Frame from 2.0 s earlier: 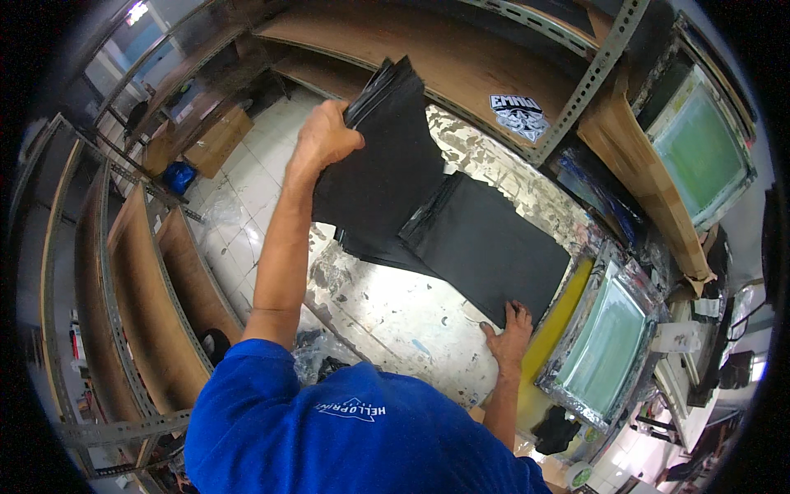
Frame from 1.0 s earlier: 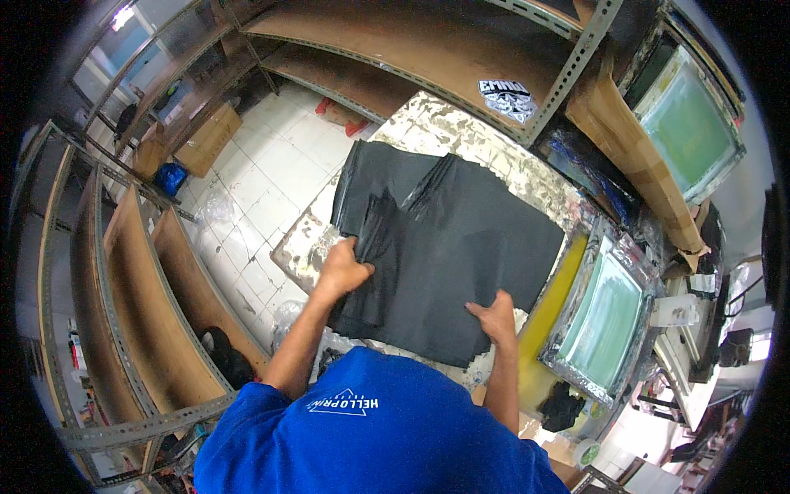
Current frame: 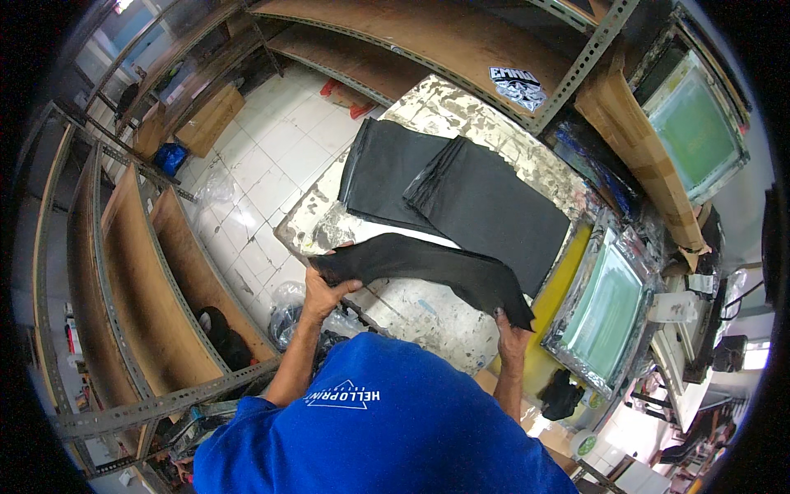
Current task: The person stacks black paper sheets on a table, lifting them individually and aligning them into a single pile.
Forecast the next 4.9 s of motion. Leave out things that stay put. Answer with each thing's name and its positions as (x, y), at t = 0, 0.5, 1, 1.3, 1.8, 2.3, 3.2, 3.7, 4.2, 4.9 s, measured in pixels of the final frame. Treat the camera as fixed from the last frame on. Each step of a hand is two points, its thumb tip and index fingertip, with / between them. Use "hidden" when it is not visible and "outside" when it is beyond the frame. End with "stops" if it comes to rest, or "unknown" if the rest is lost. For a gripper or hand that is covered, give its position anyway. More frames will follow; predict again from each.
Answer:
bundle of black sheets: (426, 262) (441, 246) (443, 234) (441, 237) (442, 231) (438, 232) (518, 205) (519, 204) (510, 200) (510, 200)
bundle of black sheets: (385, 170) (385, 170) (385, 170) (385, 170) (385, 170) (385, 170) (385, 170) (385, 170) (385, 170) (403, 168)
left hand: (360, 282)/(347, 252) (366, 265)/(353, 246) (369, 267)/(350, 242) (377, 267)/(363, 245) (387, 276)/(324, 220) (383, 269)/(347, 222) (466, 165)/(454, 146) (468, 178)/(471, 136) (457, 182)/(451, 155) (369, 169)/(355, 154)
right hand: (497, 311)/(509, 294) (506, 303)/(520, 291) (506, 305)/(517, 292) (499, 305)/(511, 295) (500, 310)/(518, 292) (501, 307)/(518, 291) (556, 236)/(561, 233) (544, 250)/(574, 230) (510, 274)/(534, 245) (508, 272)/(532, 244)

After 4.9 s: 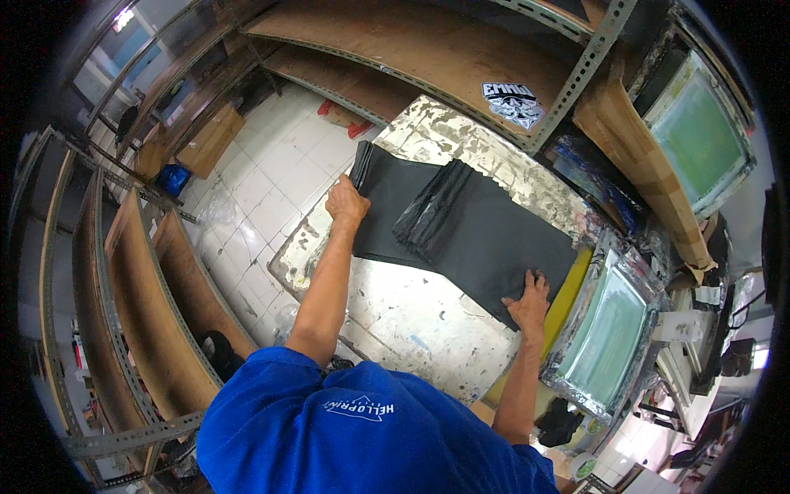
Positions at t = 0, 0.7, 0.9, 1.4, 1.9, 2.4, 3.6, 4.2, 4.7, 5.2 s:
bundle of black sheets: (390, 205) (389, 199) (377, 181) (298, 110) (421, 278) (420, 317) (427, 299) (410, 292) stops
left hand: (361, 200)/(347, 185) (364, 189)/(357, 176) (335, 168)/(328, 155) (262, 157)/(257, 107) (343, 277)/(337, 245) (360, 307)/(343, 295) (343, 319)/(333, 305) (360, 307)/(349, 285) (353, 294)/(341, 280) (355, 299)/(347, 287)
right hand: (505, 302)/(531, 272) (505, 302)/(530, 271) (504, 302)/(530, 272) (479, 276)/(513, 242) (494, 333)/(500, 311) (478, 336)/(480, 326) (493, 347)/(499, 334) (484, 320)/(492, 306) (475, 274)/(506, 253) (468, 276)/(476, 270)

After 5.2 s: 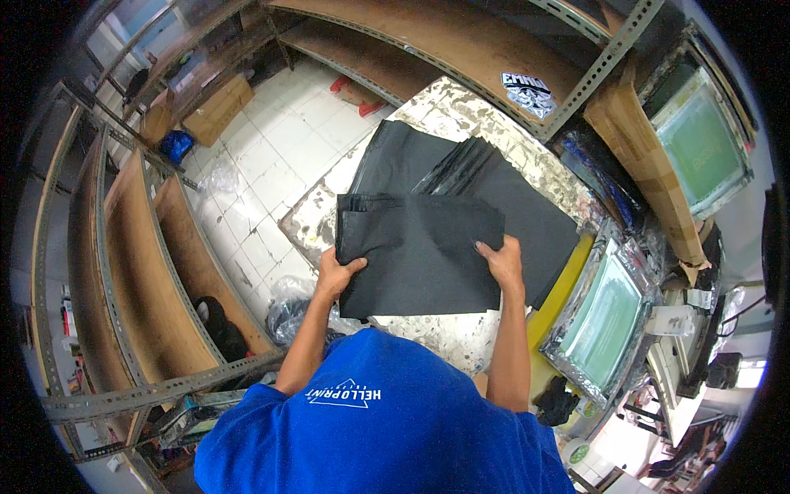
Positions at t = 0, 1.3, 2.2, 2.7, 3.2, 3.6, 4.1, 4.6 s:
bundle of black sheets: (420, 254) (520, 226) (505, 222) stops
bundle of black sheets: (395, 161) (395, 161) (395, 161) (405, 174) (405, 174) (403, 169) (389, 109) (449, 105)
left hand: (366, 262)/(358, 249) (474, 189)/(466, 169) (445, 167)/(433, 144) (378, 165)/(361, 152) (381, 165)/(367, 152) (384, 161)/(376, 151) (341, 101)/(334, 85) (334, 109)/(328, 69)
right hand: (479, 247)/(486, 242) (568, 253)/(582, 246) (496, 289)/(525, 249) (491, 287)/(524, 248) (491, 288)/(524, 248) (490, 287)/(523, 248) (490, 284)/(523, 248) (494, 255)/(521, 219)

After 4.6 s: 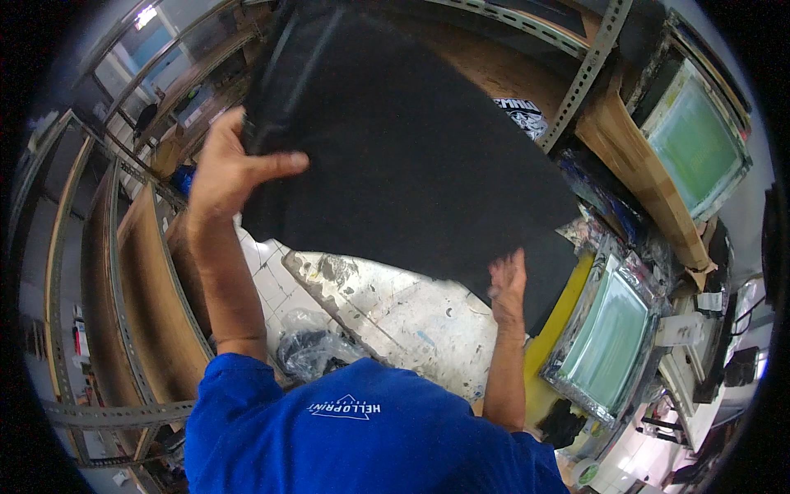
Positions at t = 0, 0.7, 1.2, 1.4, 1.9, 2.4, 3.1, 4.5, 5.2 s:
bundle of black sheets: (401, 154) (417, 317) (416, 284) (413, 291) (425, 294) (516, 256) (516, 257) (515, 255) (508, 257)
bundle of black sheets: (386, 214) (386, 214) (386, 214) (386, 214) (386, 214) (386, 214) (386, 214) (408, 176) (409, 166)
left hand: (305, 166)/(299, 128) (378, 311)/(362, 304) (348, 310)/(340, 296) (361, 317)/(348, 296) (367, 312)/(356, 294) (464, 231)/(448, 198) (461, 218)/(439, 187) (392, 184)/(380, 168) (384, 171)/(372, 155)
right hand: (483, 285)/(510, 246) (464, 329)/(471, 322) (500, 345)/(506, 333) (485, 339)/(491, 334) (493, 338)/(498, 330) (566, 288)/(572, 283) (465, 259)/(494, 223) (460, 251)/(472, 228) (449, 247)/(465, 221)

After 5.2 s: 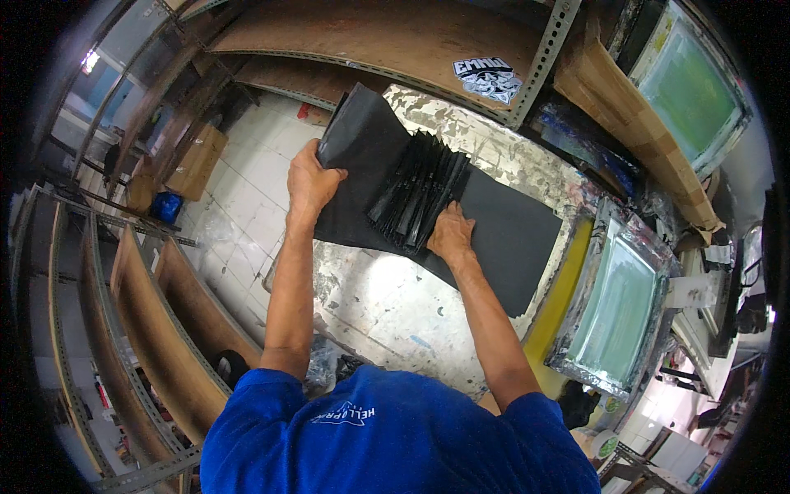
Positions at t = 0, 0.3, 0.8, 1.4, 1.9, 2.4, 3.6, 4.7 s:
bundle of black sheets: (362, 170) (358, 183) (341, 164) (187, 148) (216, 247) (223, 268) (306, 285) (376, 311)
left hand: (343, 172)/(327, 157) (346, 186)/(330, 170) (299, 161)/(290, 139) (120, 205)/(98, 185) (161, 305)/(133, 265) (178, 321)/(151, 282) (213, 348)/(187, 286) (340, 312)/(320, 305)
right hand: (434, 235)/(448, 204) (452, 243)/(470, 199) (493, 265)/(512, 218) (453, 202)/(484, 195) (438, 187)/(451, 185) (437, 183)/(466, 177) (454, 256)/(419, 243) (423, 297)/(430, 284)

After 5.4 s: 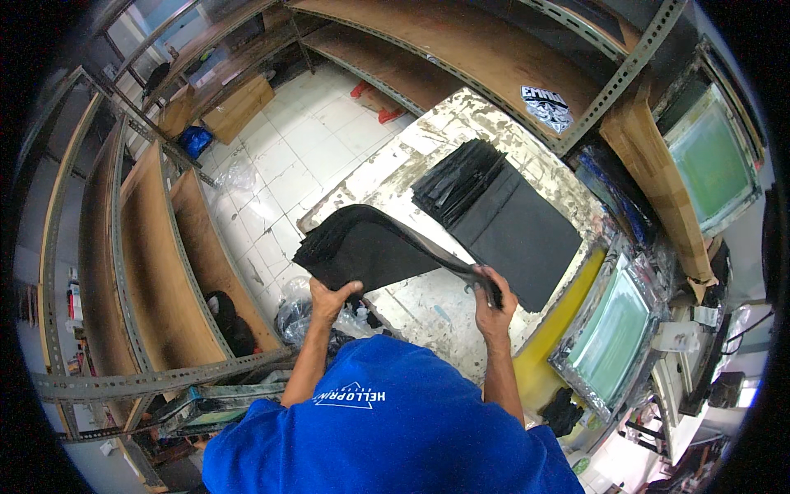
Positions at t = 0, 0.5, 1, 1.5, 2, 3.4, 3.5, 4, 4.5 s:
bundle of black sheets: (383, 245) (406, 247) (411, 247) (504, 243) (530, 243) (547, 257) (543, 252) (534, 249) (528, 246)
left hand: (359, 279)/(343, 261) (367, 291)/(348, 264) (369, 285)/(352, 263) (460, 228)/(444, 208) (506, 218)/(491, 196) (480, 218)/(488, 197) (474, 208)/(483, 190) (478, 231)/(484, 212) (467, 238)/(472, 220)
right hand: (478, 284)/(484, 272) (485, 291)/(491, 276) (483, 294)/(488, 278) (561, 275)/(569, 268) (574, 272)/(594, 265) (534, 214)/(539, 219) (524, 204)/(528, 212) (491, 217)/(503, 206) (505, 301)/(535, 286)

